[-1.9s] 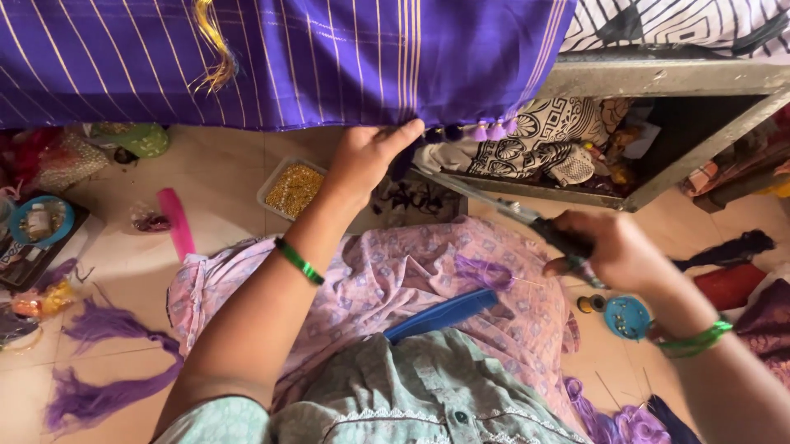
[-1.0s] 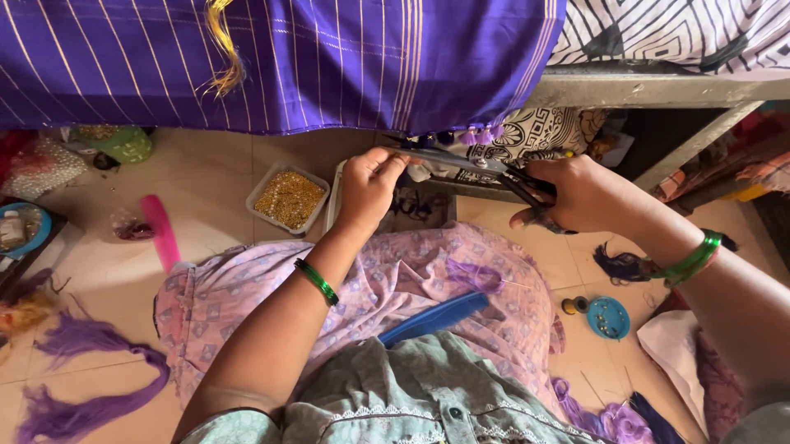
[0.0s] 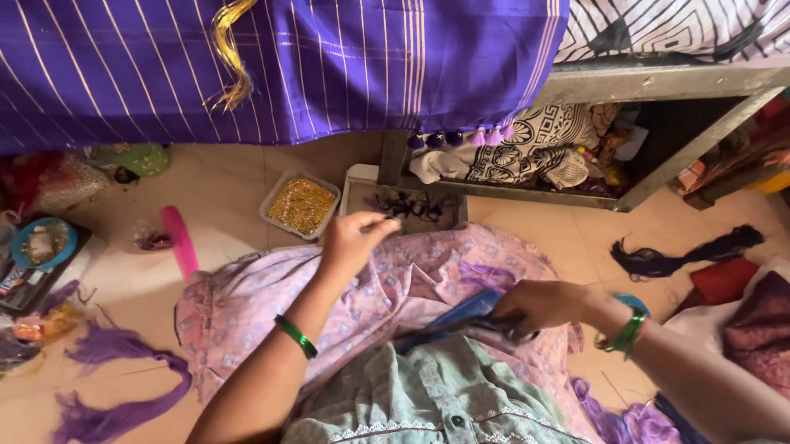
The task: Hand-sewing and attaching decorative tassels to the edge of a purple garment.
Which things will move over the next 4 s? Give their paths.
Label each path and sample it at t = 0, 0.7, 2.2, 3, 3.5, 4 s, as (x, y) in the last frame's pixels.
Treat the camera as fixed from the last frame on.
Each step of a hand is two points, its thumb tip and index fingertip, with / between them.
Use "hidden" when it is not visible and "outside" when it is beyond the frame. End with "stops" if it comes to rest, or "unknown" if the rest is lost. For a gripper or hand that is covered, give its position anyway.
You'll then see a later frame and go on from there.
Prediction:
purple striped garment: (284, 69) (284, 69) (315, 74) (304, 73) (295, 72) (302, 73)
small navy thread bundle: (412, 205) (416, 235) hidden hidden hidden hidden
left hand: (398, 224)/(389, 221) (429, 216)/(440, 216) (426, 159)/(437, 189) (428, 179)/(431, 177) (415, 178)/(419, 183) (433, 130)/(454, 136)
right hand: (508, 335)/(493, 319) (426, 232)/(400, 234) (470, 192)/(468, 184) (455, 188)/(449, 191) (437, 189)/(431, 190) (578, 249)/(574, 237)

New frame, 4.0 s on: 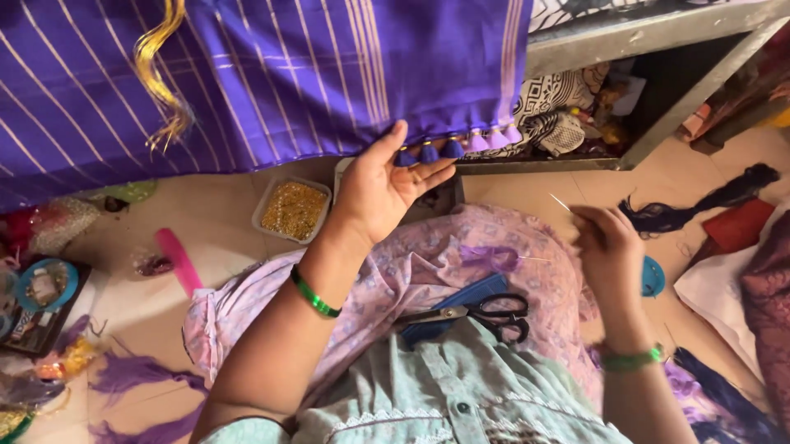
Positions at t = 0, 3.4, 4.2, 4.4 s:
purple striped garment: (265, 84) (240, 61) (279, 69) (292, 72)
right hand: (572, 223)/(565, 212) outside unknown

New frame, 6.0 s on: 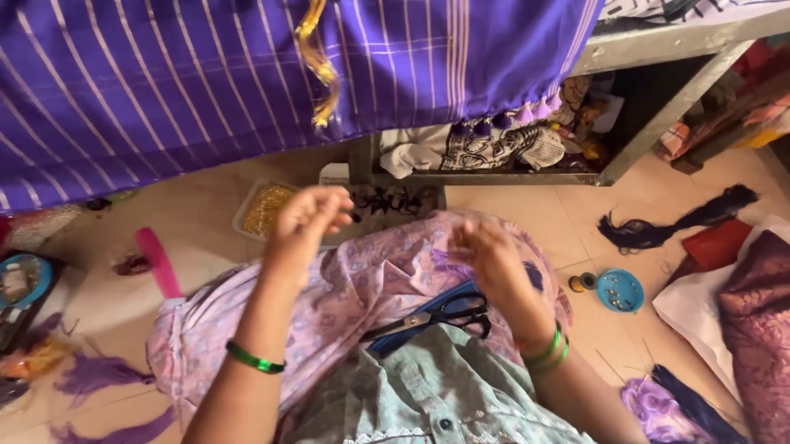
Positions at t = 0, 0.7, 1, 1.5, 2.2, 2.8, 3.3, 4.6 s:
purple striped garment: (296, 76) (296, 76) (296, 76) (296, 76) (296, 76) (296, 76) (296, 76) (289, 115)
small navy thread bundle: (533, 276) (533, 276) (548, 282) (566, 290) (538, 304) (504, 320) stops
small lilac thread bundle: (449, 261) (449, 261) (449, 261) (449, 261) (473, 251) (497, 240) (542, 235) (428, 209)
left hand: (334, 200)/(344, 200) (354, 278)/(364, 278) (299, 290)/(311, 289) (480, 283)/(480, 280) (471, 279)/(462, 276) (460, 273)/(451, 230) (434, 213)/(418, 202) (439, 173)/(448, 186)
right hand: (470, 227)/(466, 233) (533, 258)/(528, 252) (500, 272)/(497, 265) (585, 300)/(586, 293) (481, 282)/(478, 268) (512, 228)/(509, 229) (554, 188)/(541, 179) (454, 180)/(455, 182)

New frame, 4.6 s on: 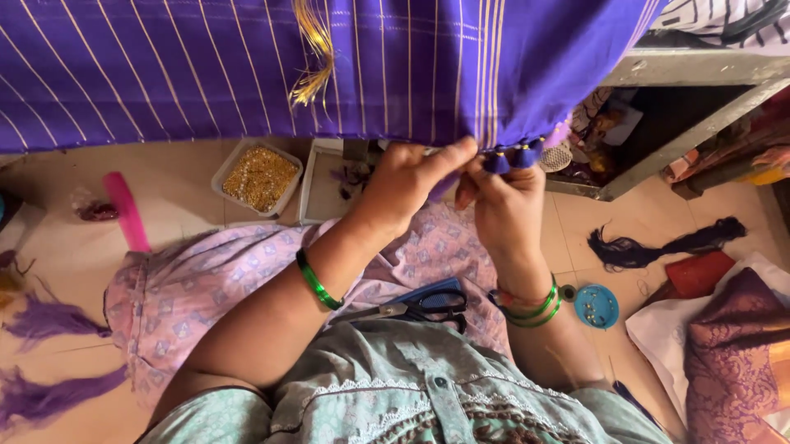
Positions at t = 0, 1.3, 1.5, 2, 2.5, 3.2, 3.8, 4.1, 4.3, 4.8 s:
blue comb: (413, 297) (413, 297) (413, 297) (413, 297) (413, 297) (413, 297) (413, 297) (413, 297) (413, 297) (461, 290)
purple striped garment: (315, 69) (314, 70) (313, 64) (314, 71) (314, 71) (322, 75) (323, 58) (325, 55) (322, 81) (330, 114)
small lilac thread bundle: (444, 185) (444, 179) (448, 174) (473, 174) (469, 180) (514, 165) (449, 159) (459, 168) (458, 176) (448, 163)
left hand: (464, 149)/(469, 164) (463, 138)/(466, 159) (459, 133)/(464, 157) (475, 138)/(490, 165) (469, 137)/(480, 164) (476, 156)/(469, 164) (451, 157)/(458, 155) (457, 143)/(453, 148) (468, 132)/(451, 160) (466, 135)/(462, 127)
right hand: (473, 160)/(474, 162) (497, 131)/(507, 131) (498, 131)/(511, 130) (533, 110)/(540, 110) (543, 108)/(543, 111) (645, 126)/(637, 127) (503, 123)/(472, 115) (479, 143)/(470, 141) (475, 160)/(462, 162) (405, 303)/(406, 297)

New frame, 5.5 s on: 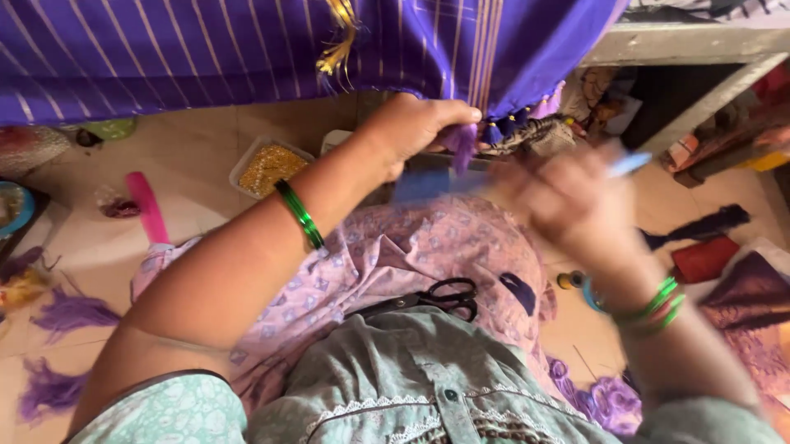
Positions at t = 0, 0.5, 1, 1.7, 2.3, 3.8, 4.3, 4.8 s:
blue comb: (518, 178) (534, 154) (545, 161) (516, 201) (410, 277) stops
purple striped garment: (309, 49) (303, 44) (302, 44) (300, 35) (308, 10) (320, 33) (330, 50) (343, 50)
small lilac thread bundle: (463, 146) (455, 141) (453, 148) (450, 150) (456, 156) (486, 162) (464, 142) (481, 156)
thin gold thread strand: (630, 396) (630, 396) (630, 396) (630, 396) (630, 396) hidden hidden (550, 359)
left hand: (472, 112)/(473, 128) (467, 119)/(466, 135) (466, 117)/(469, 131) (462, 115)/(465, 139) (457, 160)/(467, 163) (482, 136)/(476, 141) (476, 122)/(468, 122) (484, 130)/(490, 134)
right hand: (516, 189)/(496, 179) (521, 166)/(508, 153) (526, 156)/(509, 150) (492, 216)/(490, 207) (474, 128)/(466, 132) (505, 185)/(511, 167) unknown

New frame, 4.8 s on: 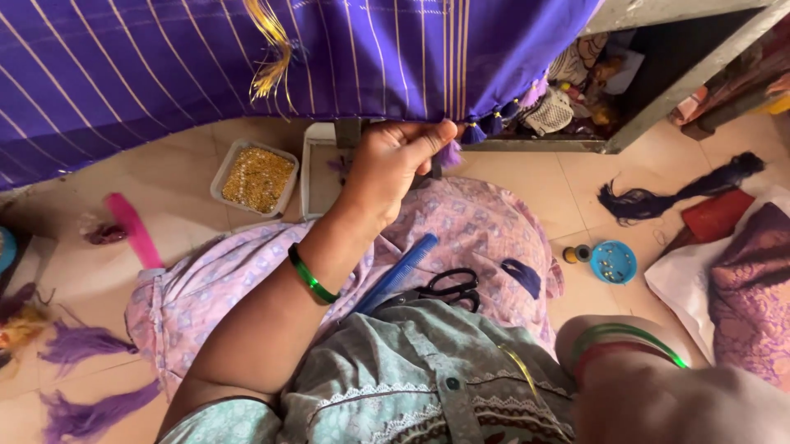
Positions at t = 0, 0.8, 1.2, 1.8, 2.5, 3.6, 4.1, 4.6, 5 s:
purple striped garment: (290, 62) (281, 60) (272, 59) (277, 55) (265, 57) (250, 52) (228, 40) (246, 34) (238, 36)
small lilac thread bundle: (449, 153) (445, 144) (433, 140) (443, 158) (435, 153) (437, 165) (431, 162) (425, 159) hidden
thin gold thread strand: (521, 369) hidden hidden hidden (418, 179) hidden hidden hidden hidden
left hand: (448, 127)/(456, 129) (431, 128)/(439, 126) (417, 122)/(425, 119) (443, 140)/(451, 145) (432, 135)/(440, 141) (444, 142)/(436, 155) (430, 131)/(429, 114) (429, 144)/(432, 138) (417, 136)/(414, 130)
right hand: (719, 356)/(711, 361) (548, 181)/(539, 190) (727, 179)/(714, 201) (524, 189)/(514, 166) (429, 213)/(436, 168) (429, 134)/(402, 126) (425, 86)/(424, 87) (492, 143)/(471, 144) (417, 113)/(407, 107)

